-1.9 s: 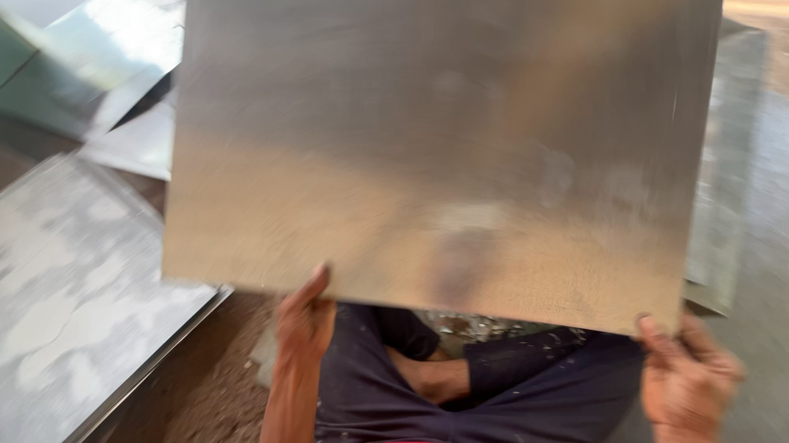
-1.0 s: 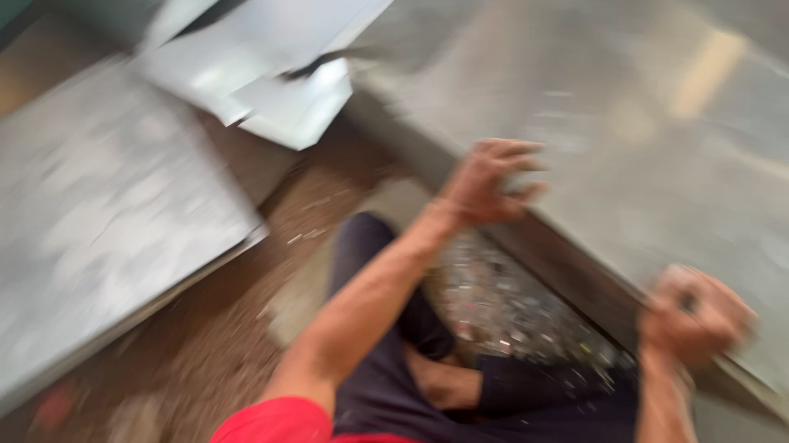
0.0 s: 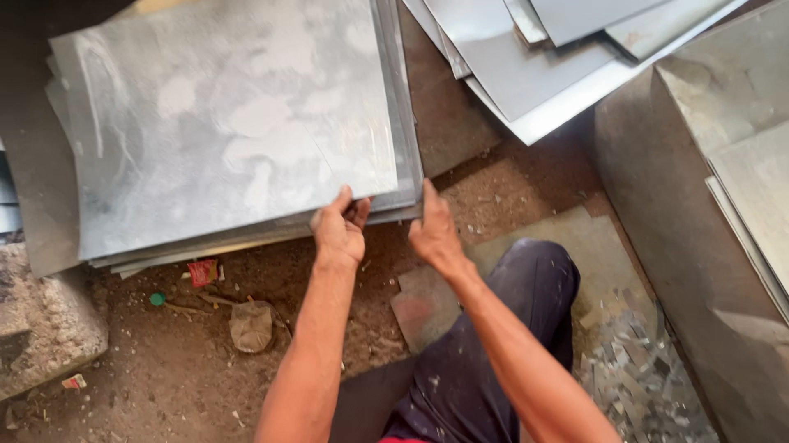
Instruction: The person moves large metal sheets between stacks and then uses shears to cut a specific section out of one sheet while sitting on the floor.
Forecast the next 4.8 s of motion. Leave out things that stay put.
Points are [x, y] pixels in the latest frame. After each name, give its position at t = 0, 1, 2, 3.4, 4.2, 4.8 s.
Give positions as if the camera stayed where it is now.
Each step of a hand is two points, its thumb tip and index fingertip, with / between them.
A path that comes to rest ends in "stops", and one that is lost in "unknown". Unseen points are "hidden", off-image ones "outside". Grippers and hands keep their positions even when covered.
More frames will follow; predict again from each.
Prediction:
metal sheet with white blotches: [228, 117] [357, 229] outside [718, 165] [718, 165] hidden
metal sheet with rough textured patch: hidden [102, 215] [102, 215] [213, 156] [365, 250] outside
left hand: [344, 191]/[345, 196] [252, 320]/[252, 299] outside [314, 187]/[324, 190] [268, 343]/[278, 322] outside
right hand: [424, 223]/[428, 182] [561, 350]/[566, 307] outside [401, 223]/[410, 187] [590, 428]/[587, 381] outside

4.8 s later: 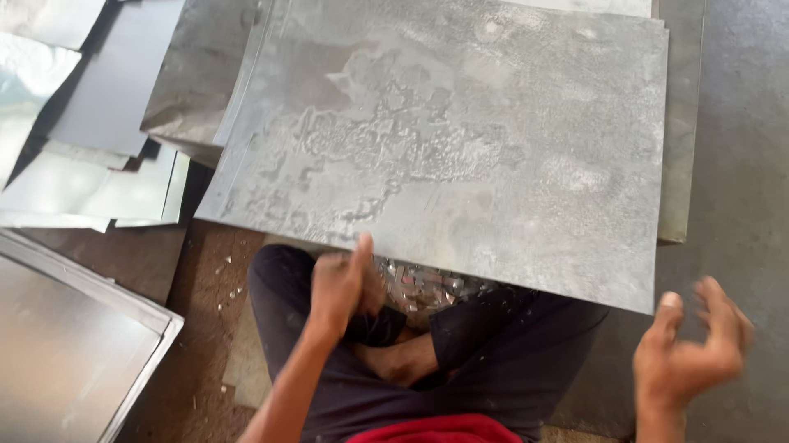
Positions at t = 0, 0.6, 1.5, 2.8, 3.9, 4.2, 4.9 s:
metal sheet with rough textured patch: [450, 141] [450, 144] [233, 139] hidden hidden hidden hidden
shiny rippled metal sheet: [55, 351] [55, 351] [55, 351] [460, 165] [340, 94] stops
metal sheets with small white patch: hidden hidden hidden [35, 393] [35, 393] outside outside
left hand: [368, 250]/[369, 268] [360, 205]/[351, 206] [121, 404]/[138, 390] [362, 257]/[361, 271] [108, 391]/[106, 388] [111, 396]/[107, 392] outside
right hand: [657, 298]/[664, 293] [572, 245]/[579, 237] [140, 365]/[143, 323] [669, 325]/[676, 326] [200, 329]/[187, 313] [170, 354]/[156, 326] [104, 349]/[120, 336]

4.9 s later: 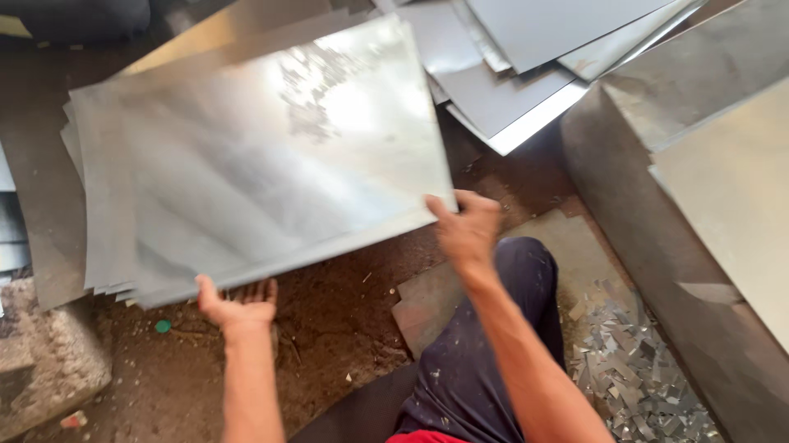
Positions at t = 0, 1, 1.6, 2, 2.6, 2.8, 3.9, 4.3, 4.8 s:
metal sheets with small white patch: [277, 166] outside outside [735, 240] [735, 240] [735, 240] [735, 240] [735, 240] hidden
plain matte silver metal sheets: hidden [244, 191] [244, 191] [244, 191] [219, 162] [222, 153] [310, 191] [584, 285] outside
left hand: [201, 278]/[236, 276] [643, 365]/[620, 379] outside/[781, 387] [403, 287]/[409, 281] [342, 225]/[347, 229] [339, 225]/[344, 230] [220, 316]/[260, 309] [363, 326]/[386, 316] [624, 388]/[589, 401]
right hand: [429, 199]/[435, 198] outside outside [468, 282]/[474, 242] [427, 241]/[425, 201] [415, 241]/[422, 200] [466, 268]/[473, 243] outside outside

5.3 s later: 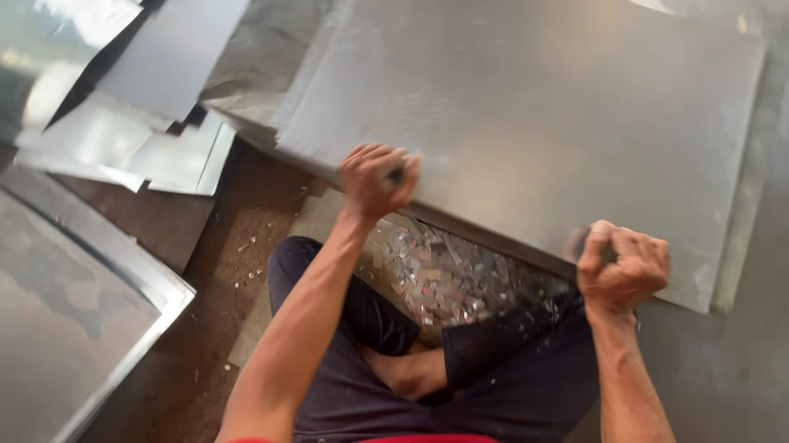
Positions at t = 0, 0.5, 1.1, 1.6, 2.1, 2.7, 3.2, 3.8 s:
plain matte silver metal sheets: [524, 123] [334, 103] [334, 103] [334, 103] hidden hidden hidden hidden
metal sheets with dark wavy stain: [55, 308] [55, 308] outside [49, 355] [529, 170] [601, 175] [459, 136] [459, 136]
left hand: [413, 156]/[409, 163] [201, 318]/[216, 311] [166, 380]/[187, 365] outside [368, 275]/[373, 262] [506, 230]/[488, 226] [318, 258]/[328, 252] [185, 367]/[189, 359]
right hand: [606, 231]/[604, 235] [244, 288]/[236, 276] [118, 286]/[158, 251] [218, 291]/[221, 260] [701, 388]/[722, 376] [658, 289]/[655, 293] [455, 271]/[449, 255] [195, 307]/[210, 271]

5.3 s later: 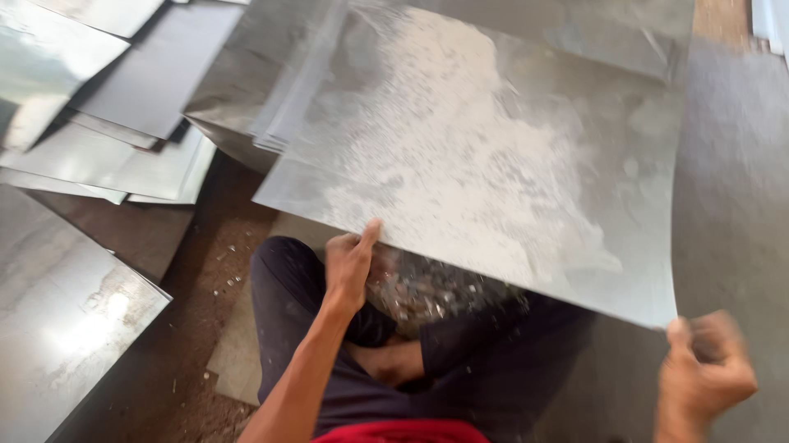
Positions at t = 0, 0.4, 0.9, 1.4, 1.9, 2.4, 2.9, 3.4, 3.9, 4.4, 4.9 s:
metal sheet with large white speckled stain: [481, 166] [509, 135] [260, 121] [260, 121] [260, 121] [260, 121] [260, 121] hidden hidden hidden hidden
metal sheet with a row of white spots: [55, 302] [55, 302] [55, 302] [55, 302] outside outside [160, 249] [537, 146] [543, 156] [432, 98] [432, 98]
shiny metal sheet with white edge scuffs: hidden hidden hidden hidden hidden hidden [116, 320] [116, 320] [116, 320] [116, 320] outside
left hand: [374, 232]/[361, 265] [411, 174]/[399, 195] [256, 270]/[269, 270] [128, 331]/[165, 321] [100, 323]/[118, 319] [93, 378]/[142, 355] [165, 401]/[171, 397] [421, 219]/[423, 234] [463, 215]/[452, 215] [266, 299]/[274, 299] [103, 336]/[160, 318]
right hand: [689, 337]/[709, 330] [607, 250]/[599, 253] [362, 252]/[358, 240] [164, 282]/[176, 256] [175, 251]/[198, 252] [116, 294]/[133, 280] [285, 245]/[288, 211] [700, 329]/[716, 318] [620, 271]/[614, 277] [423, 255]/[425, 245] [133, 271]/[135, 265]

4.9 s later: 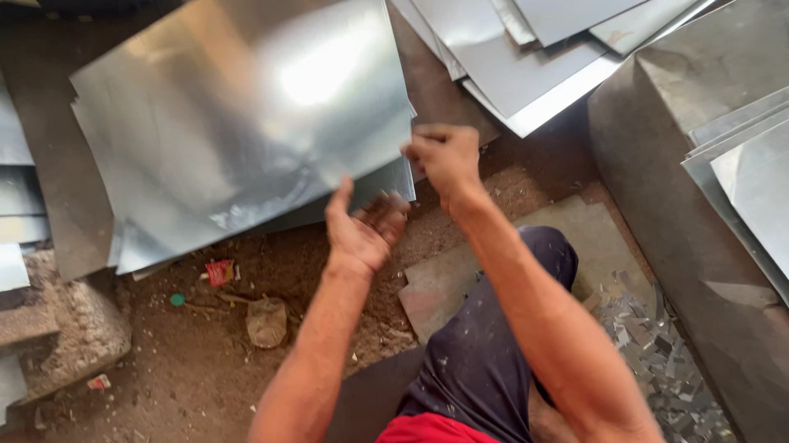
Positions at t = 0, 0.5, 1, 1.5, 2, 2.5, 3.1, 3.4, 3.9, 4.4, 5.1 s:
shiny metal sheet with white edge scuffs: [247, 123] [246, 94] [474, 238] outside outside outside stops
large dull metal box: [709, 203] [709, 203] [709, 203] [709, 203] [709, 203] [709, 203] [709, 203] outside outside outside outside
left hand: [345, 179]/[384, 198] [336, 197]/[359, 215] [300, 274]/[296, 264] [728, 403]/[716, 411] outside outside [784, 69]/[758, 11] [728, 102]/[709, 72] [704, 105]/[715, 79] unknown
right hand: [407, 148]/[408, 141] [406, 170]/[410, 177] [634, 297]/[639, 255] outside outside outside outside outside outside outside outside

